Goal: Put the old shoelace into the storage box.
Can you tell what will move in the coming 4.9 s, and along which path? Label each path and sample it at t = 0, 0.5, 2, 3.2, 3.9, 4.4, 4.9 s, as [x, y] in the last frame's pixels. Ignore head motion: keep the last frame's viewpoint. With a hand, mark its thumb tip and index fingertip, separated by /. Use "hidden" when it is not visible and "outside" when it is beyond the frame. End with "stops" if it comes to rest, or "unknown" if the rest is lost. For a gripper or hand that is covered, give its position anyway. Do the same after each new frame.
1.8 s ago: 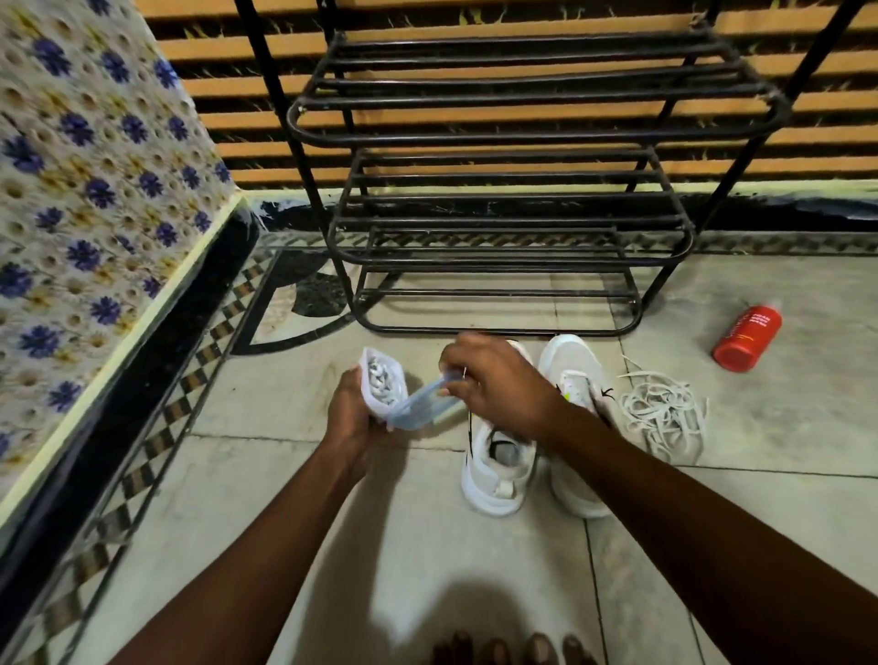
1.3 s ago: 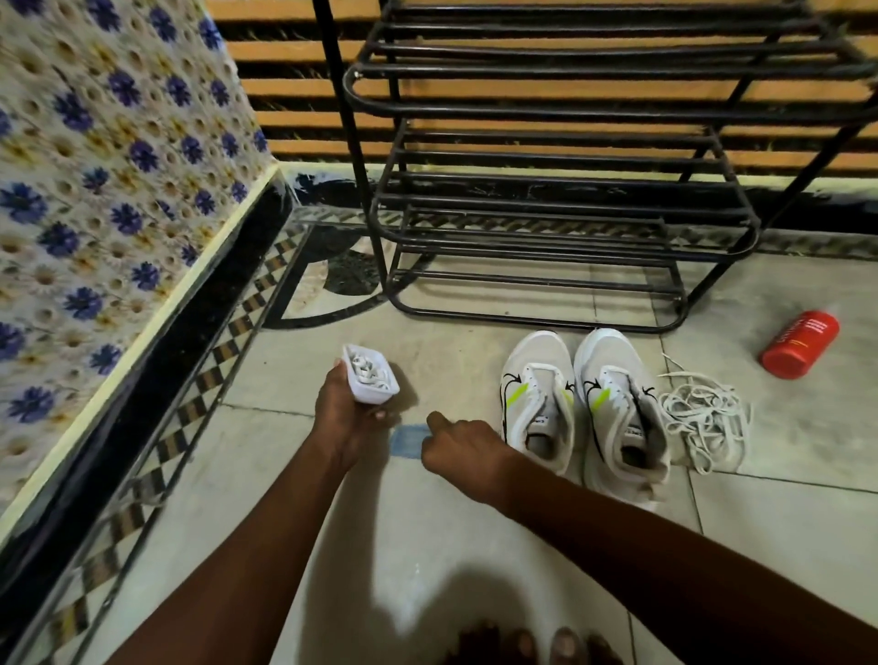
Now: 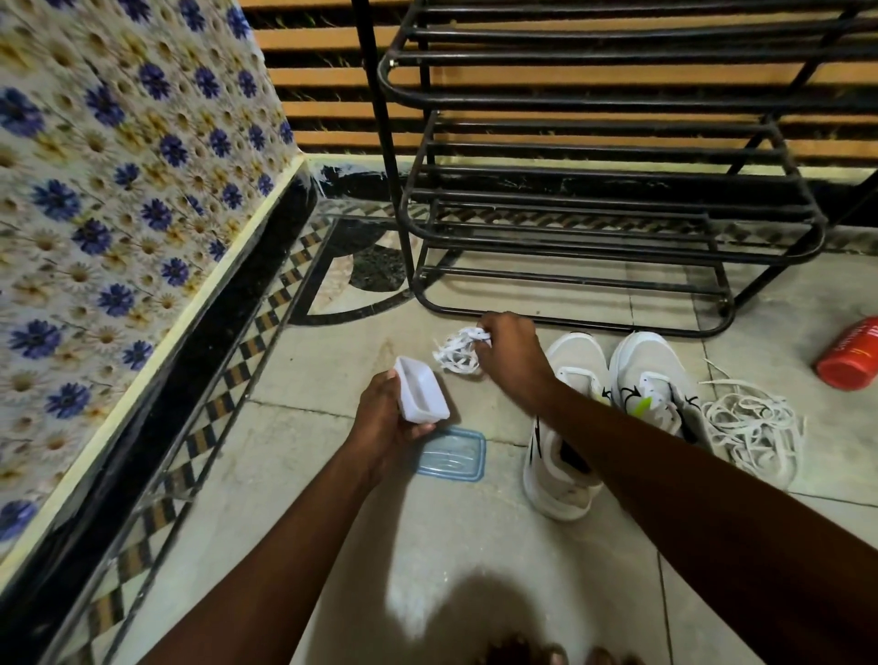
small white plastic box: [421, 391] [464, 391] [852, 550] stops
dingy off-white shoelace bundle: [753, 429] [753, 429] [753, 429] [797, 447] [819, 531] [829, 535] [836, 529]
left hand: [396, 373]/[410, 375] [447, 361]/[469, 380] [791, 562]/[778, 502] [783, 451]/[777, 425] [790, 524]/[817, 511] [785, 542]/[809, 533] [795, 551]/[799, 533]
right hand: [483, 345]/[481, 343] [497, 348]/[500, 335] [869, 557]/outside [808, 444]/[820, 450] [823, 543]/[826, 544] [873, 547]/[867, 536] outside/[869, 526]

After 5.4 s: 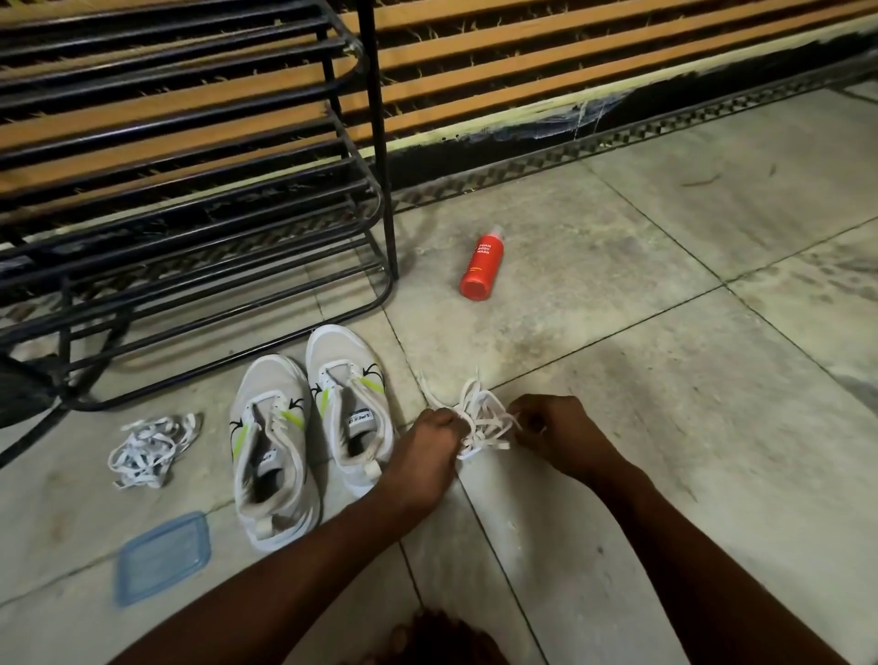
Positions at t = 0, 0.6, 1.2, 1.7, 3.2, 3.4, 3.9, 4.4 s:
dingy off-white shoelace bundle: [481, 418] [469, 427] [487, 419] [483, 429] [472, 435] stops
left hand: [447, 446]/[466, 435] [453, 433]/[457, 402] [459, 460]/[481, 437] [476, 459]/[482, 448] [449, 452]/[457, 425] [455, 451]/[465, 422] [463, 456]/[473, 430] [475, 440]/[472, 435]
right hand: [514, 433]/[511, 416] [484, 429]/[476, 431] [490, 425]/[501, 403] [463, 405]/[463, 396] [475, 434]/[476, 429] [489, 438]/[487, 434] [492, 424]/[495, 417] [487, 412]/[467, 409]

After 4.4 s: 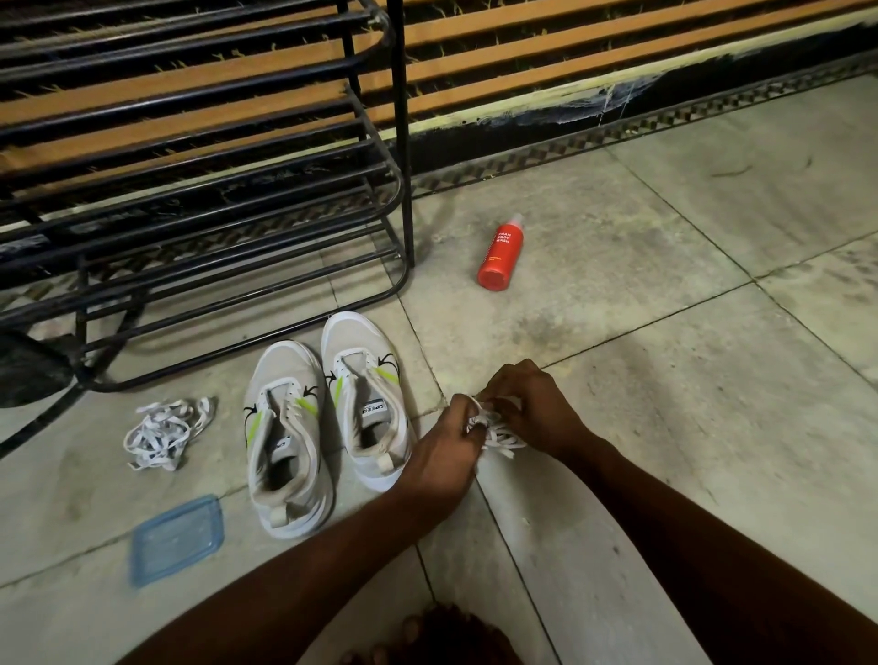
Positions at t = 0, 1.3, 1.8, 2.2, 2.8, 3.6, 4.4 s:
left hand: [492, 435]/[488, 430] [461, 441]/[472, 441] [457, 454]/[473, 437] [455, 452]/[472, 441] [476, 432]/[484, 424] [473, 447]/[478, 437] [479, 424]/[479, 424]
right hand: [504, 406]/[484, 402] [508, 447]/[500, 428] [494, 424]/[502, 430] [498, 440]/[486, 431] [497, 425]/[495, 432] [509, 428]/[504, 433] [513, 415]/[508, 405]

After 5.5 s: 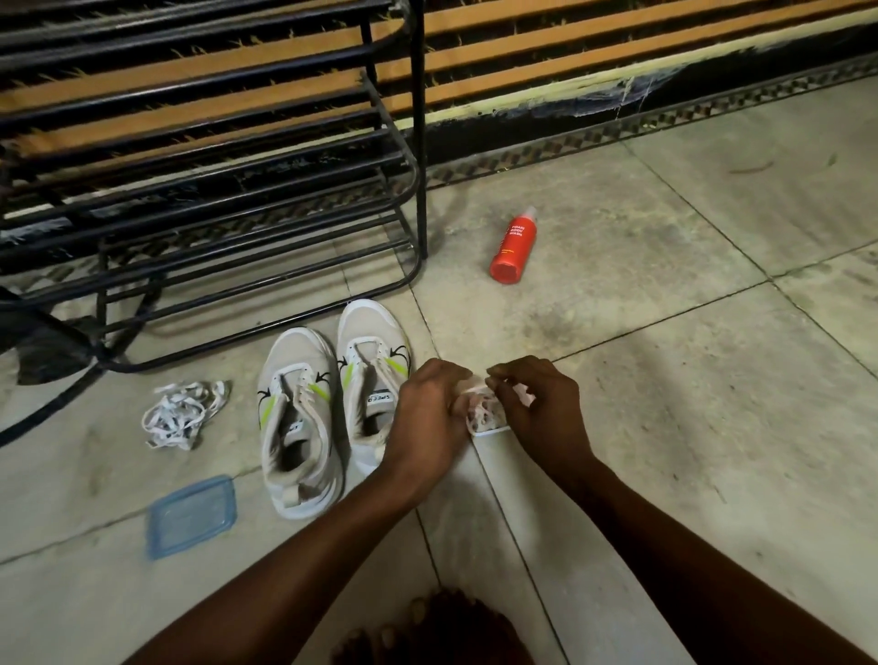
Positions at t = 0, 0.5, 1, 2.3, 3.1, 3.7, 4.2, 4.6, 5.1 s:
translucent blue lid: [191, 516] [191, 516] [220, 502] [481, 400] [532, 395] [506, 407] stops
left hand: [459, 394]/[473, 378] [264, 395]/[259, 389] [224, 532]/[211, 468] [468, 433]/[453, 375] [461, 413]/[475, 391] [465, 415]/[469, 412] [460, 400]/[461, 393] [466, 408]/[473, 397] [482, 430]/[470, 388]
right hand: [499, 381]/[495, 376] [369, 388]/[363, 375] [351, 411]/[339, 405] [498, 425]/[497, 365] [557, 433]/[544, 365] [529, 435]/[513, 383] [524, 415]/[513, 379] [524, 425]/[508, 372] [521, 427]/[506, 375]

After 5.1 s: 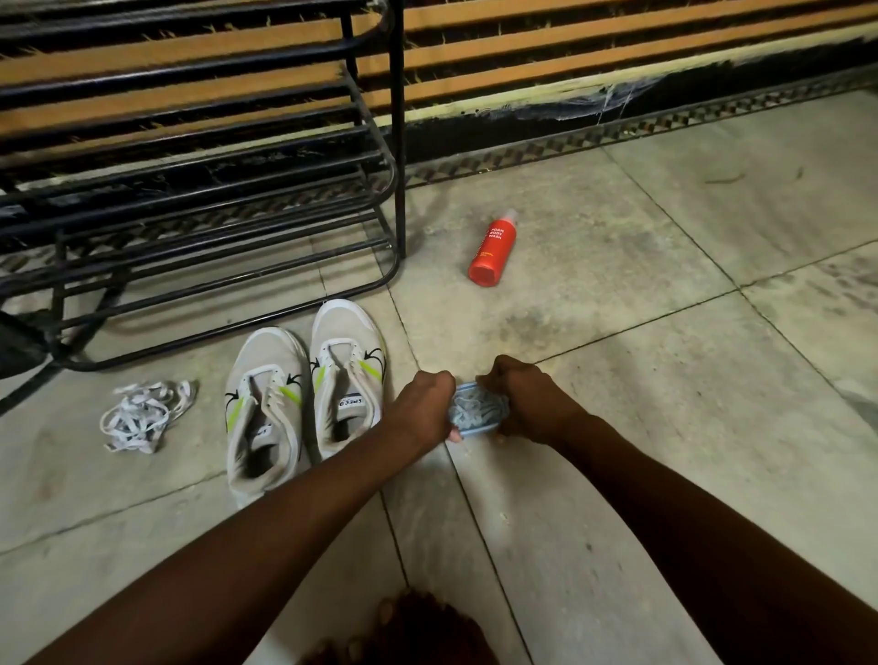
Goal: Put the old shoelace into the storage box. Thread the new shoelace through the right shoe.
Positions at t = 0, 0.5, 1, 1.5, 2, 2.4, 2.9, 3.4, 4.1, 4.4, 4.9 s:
small white plastic box: [477, 411] [480, 411] [434, 362] [322, 257] [321, 156] [319, 137] stops
translucent blue lid: [477, 407] [480, 407] [435, 359] [325, 254] [322, 150] [320, 131] stops
dingy off-white shoelace bundle: [476, 409] [479, 408] [436, 359] [329, 256] [324, 152] [321, 133] stops
left hand: [455, 434]/[445, 392] [456, 435]/[447, 399] [399, 368]/[397, 338] [314, 301]/[289, 242] [326, 220]/[300, 136] [331, 219]/[297, 121] [328, 211]/[299, 116] [274, 216]/[264, 183] [142, 437]/[149, 417] [137, 443]/[134, 420] [155, 441]/[145, 423]
right hand: [495, 431]/[482, 379] [494, 438]/[493, 387] [463, 359]/[465, 363] [354, 273]/[362, 269] [343, 163]/[350, 147] [341, 151]/[345, 129] [339, 156]/[338, 117] [331, 202]/[316, 175] [220, 383]/[196, 386] [224, 405]/[209, 411] [215, 414]/[208, 414]

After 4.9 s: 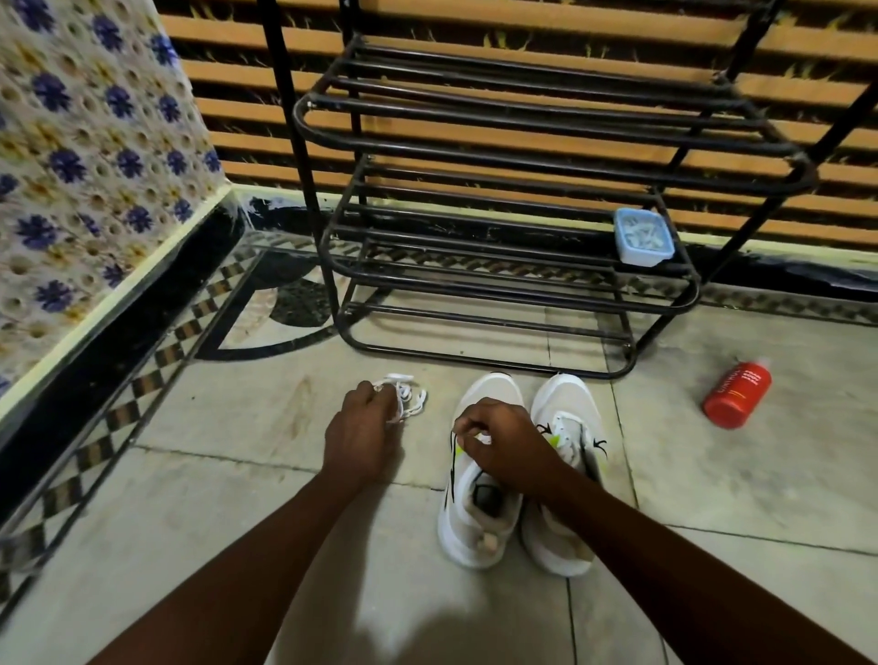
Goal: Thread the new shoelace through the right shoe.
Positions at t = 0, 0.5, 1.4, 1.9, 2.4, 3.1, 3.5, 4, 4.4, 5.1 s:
bright white shoelace bundle: [399, 398] [403, 396] [385, 423] [418, 445] [394, 449] [397, 461] [386, 479] [383, 502] [405, 488] [395, 470]
left hand: [392, 431]/[392, 413] [391, 401]/[389, 401] [297, 472]/[306, 480] [420, 409]/[435, 406] [331, 540]/[336, 548] [356, 523]/[360, 540] [413, 408]/[423, 416] [429, 445]/[432, 422] [430, 479]/[425, 498] [409, 418]/[399, 421]
right hand: [464, 436]/[458, 434] [469, 437]/[461, 433] [451, 349]/[448, 357] [431, 366]/[422, 372] [468, 350]/[443, 351] [482, 355]/[452, 352] [454, 357]/[432, 359] [458, 395]/[445, 396] [503, 389]/[489, 391] [529, 415]/[503, 420]

